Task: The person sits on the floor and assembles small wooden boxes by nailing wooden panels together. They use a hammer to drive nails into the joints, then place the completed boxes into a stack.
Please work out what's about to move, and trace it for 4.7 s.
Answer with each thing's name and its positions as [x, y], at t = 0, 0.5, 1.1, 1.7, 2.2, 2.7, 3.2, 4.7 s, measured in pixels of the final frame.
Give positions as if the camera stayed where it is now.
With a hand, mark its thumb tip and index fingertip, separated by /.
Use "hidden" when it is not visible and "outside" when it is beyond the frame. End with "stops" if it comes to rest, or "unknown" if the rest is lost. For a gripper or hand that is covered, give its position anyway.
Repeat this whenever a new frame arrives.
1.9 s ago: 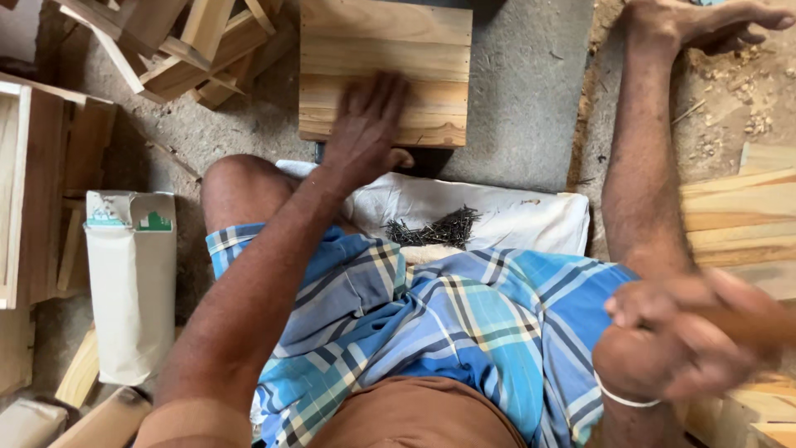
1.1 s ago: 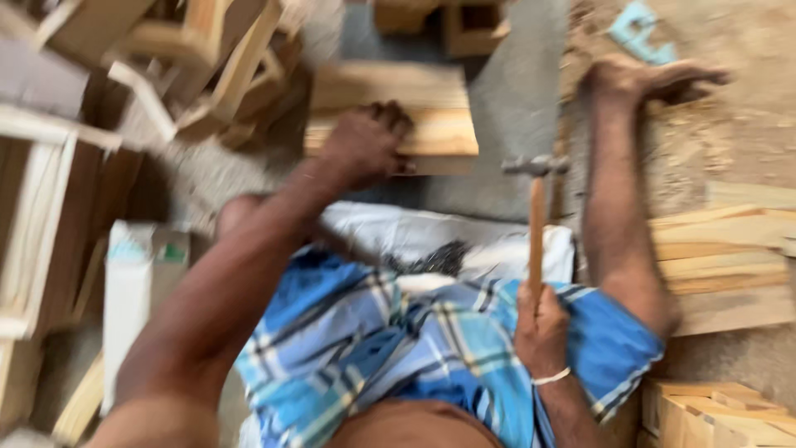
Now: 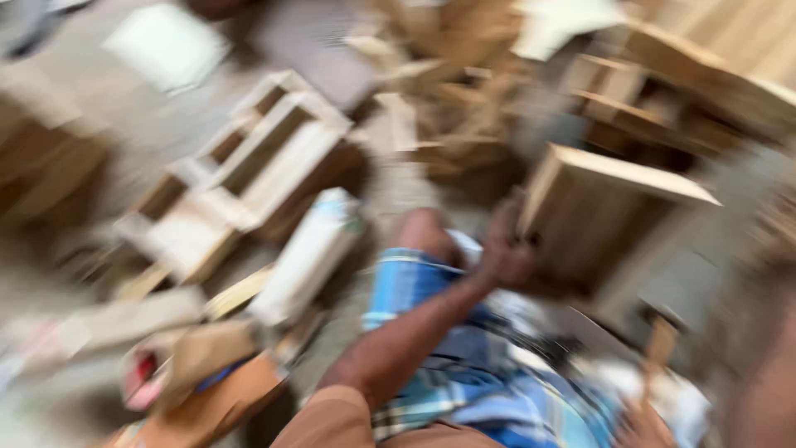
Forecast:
wooden box with nailed base: [609, 230] [150, 201] hidden hidden [225, 202] stops
hammer with wooden handle: [657, 351] [653, 329] [654, 397] [654, 397] [654, 397] [654, 397] [654, 397] [674, 329]
open rectangular wooden frame: hidden hidden hidden hidden outside [617, 171] [583, 236] [567, 228]
left hand: [517, 232]/[516, 188] [107, 240]/[71, 229] [467, 247]/[476, 213] [662, 290]/[720, 270] outside [530, 266]/[556, 247] [532, 230]/[528, 210] [560, 270]/[537, 269]
right hand: [626, 396]/[622, 404] [584, 347]/[581, 354] outside outside [713, 429]/[791, 437] [689, 417]/[779, 420] [698, 442]/[775, 439] [638, 342]/[625, 352]

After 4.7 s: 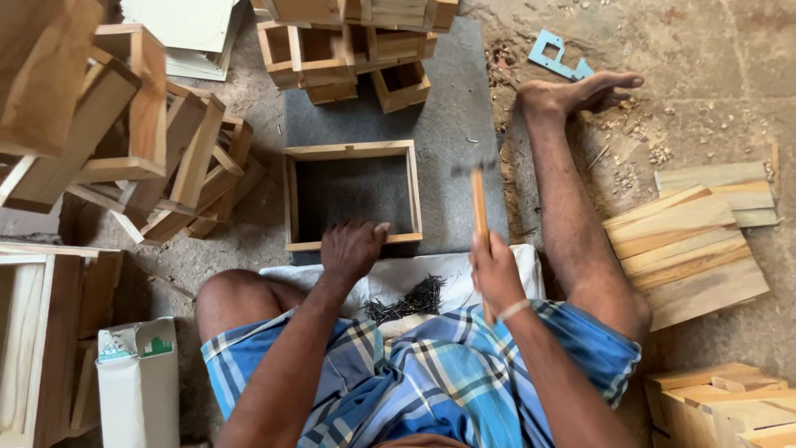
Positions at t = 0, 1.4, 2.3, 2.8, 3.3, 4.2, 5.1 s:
hammer with wooden handle: [480, 218] [479, 223] [479, 223] [479, 223] [479, 223] [479, 223] [479, 265]
striped wooden panel: [685, 259] [688, 263] [391, 225] [363, 186] [358, 175] [358, 175] [428, 185]
left hand: [385, 224]/[371, 233] [367, 273]/[353, 239] [326, 221]/[328, 193] [312, 186]/[309, 179] [318, 232]/[313, 219] [320, 195]/[292, 183] [445, 158]/[434, 160]
right hand: [473, 239]/[471, 252] [619, 279]/[645, 261] [472, 236]/[476, 239] [435, 203]/[435, 187] [427, 225]/[426, 217] [423, 206]/[432, 193] [469, 276]/[482, 256]

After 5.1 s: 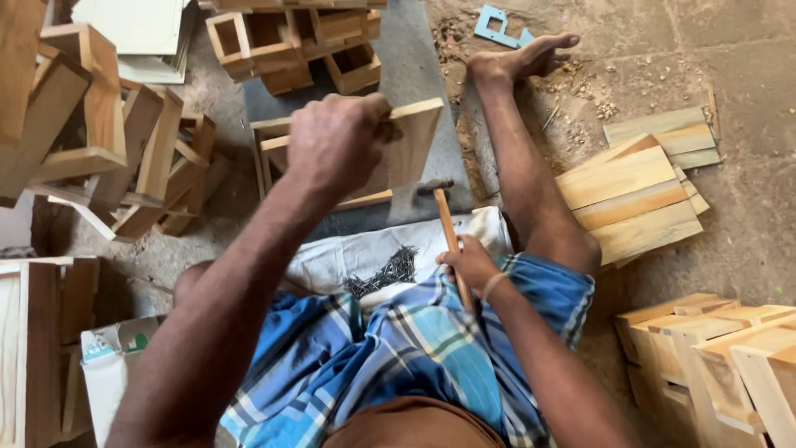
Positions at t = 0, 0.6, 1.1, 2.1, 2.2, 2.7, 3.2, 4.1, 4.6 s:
hammer with wooden handle: [450, 236] [547, 128] [504, 164] [480, 232] [480, 232] [480, 232] [480, 232] [466, 213] [442, 220]
striped wooden panel: [379, 152] [394, 158] [394, 156] [316, 159] stops
left hand: [391, 124]/[382, 128] [407, 138]/[401, 137] [404, 132]/[400, 135] [300, 224]/[280, 196] [290, 223]/[279, 198] [290, 217]/[281, 200] [293, 219]/[283, 196] [388, 266]/[391, 264] [382, 279]/[384, 255]
right hand: [442, 249]/[453, 229] [528, 204]/[539, 187] [509, 216]/[517, 194] [397, 203]/[394, 187] [397, 202]/[394, 187] [393, 202]/[393, 193] [399, 221]/[399, 194] [464, 255]/[479, 219] [434, 262]/[435, 256]

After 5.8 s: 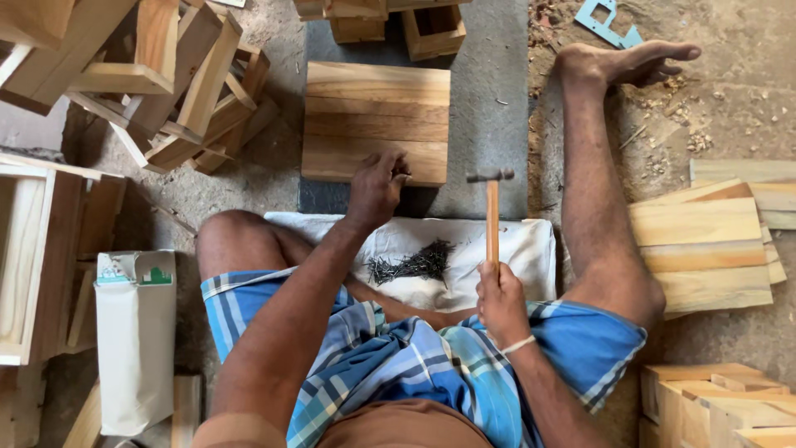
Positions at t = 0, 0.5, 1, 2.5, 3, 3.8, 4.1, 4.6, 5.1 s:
hammer with wooden handle: [493, 224] [460, 212] [670, 306] [513, 216] [513, 217] [516, 213] [457, 201] [405, 198] [399, 198]
left hand: [405, 176]/[405, 158] [407, 179]/[402, 165] [403, 188]/[393, 142] [381, 186]/[382, 181] [417, 257]/[422, 250] [375, 217]/[382, 211] [335, 165]/[333, 148] [344, 173]/[340, 160] [320, 178]/[327, 156]
right hand: [484, 264]/[478, 275] [469, 259]/[483, 244] [553, 286]/[548, 273] [499, 262]/[497, 266] [492, 252]/[493, 255] [502, 267]/[500, 279] [461, 259]/[455, 255] [425, 245]/[438, 228] [426, 250]/[437, 235]

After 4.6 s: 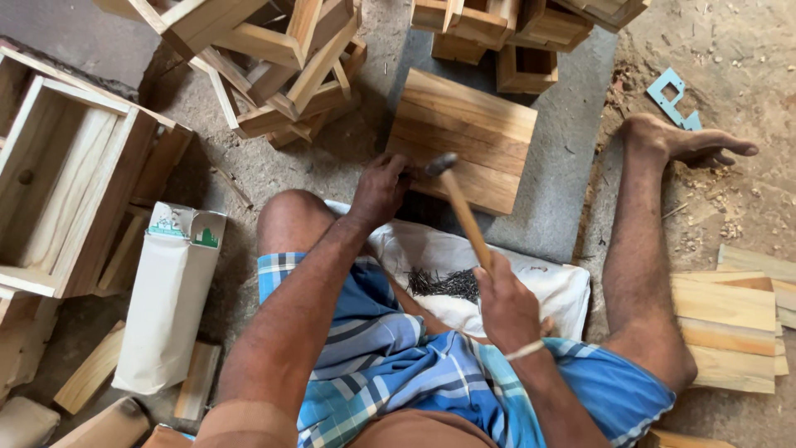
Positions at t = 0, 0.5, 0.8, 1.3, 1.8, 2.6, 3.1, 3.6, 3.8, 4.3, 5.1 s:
hammer with wooden handle: [464, 218] [454, 215] [484, 225] [514, 271] [514, 263] [504, 244] [508, 242] [542, 225] [548, 201] [528, 225] [551, 202]
striped wooden panel: [460, 141] [461, 141] [461, 141] [443, 153] [430, 158] stops
left hand: [407, 179]/[409, 166] [382, 178]/[394, 158] [380, 179]/[394, 161] [368, 187]/[372, 165] [445, 285]/[452, 283] [434, 220]/[441, 216] [431, 186]/[441, 179] [496, 156]/[501, 137] [499, 157]/[503, 138] [495, 128]/[480, 130] [494, 126]/[480, 131]
right hand: [479, 268]/[492, 254] [473, 273]/[486, 260] [486, 277]/[499, 265] [514, 316]/[508, 330] [507, 305]/[498, 313] [497, 283]/[488, 295] [496, 286]/[486, 291] [534, 275]/[532, 281] [544, 253]/[556, 247] [517, 264]/[503, 272] [542, 252]/[534, 254]

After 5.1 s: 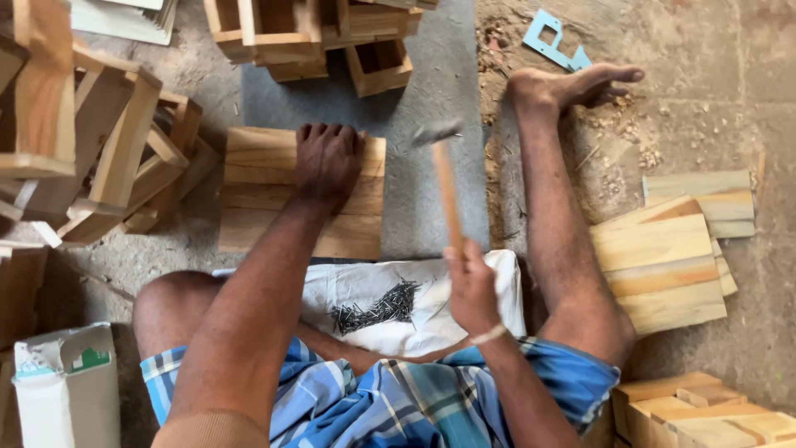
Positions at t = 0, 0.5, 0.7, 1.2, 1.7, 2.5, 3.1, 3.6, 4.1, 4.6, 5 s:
hammer with wooden handle: [448, 193] [494, 157] [435, 196] [468, 242] [455, 242] [430, 215] [441, 211] [461, 217] [455, 252] [450, 250] [434, 233]
left hand: [363, 133]/[353, 141] [364, 134]/[356, 142] [364, 132]/[356, 135] [403, 306]/[406, 295] [365, 231]/[376, 224] [385, 183]/[384, 162] [361, 174]/[353, 136] [397, 305]/[402, 298] [344, 226]/[354, 216] [384, 200]/[382, 196] [387, 204]/[385, 198]
right hand: [452, 249]/[448, 250] [473, 239]/[492, 221] [452, 261]/[470, 250] [457, 288]/[458, 296] [447, 282]/[449, 293] [446, 271]/[460, 256] [453, 274]/[467, 267] [456, 277]/[466, 274] [446, 298]/[452, 309] [453, 295]/[454, 307] [456, 293]/[470, 278]

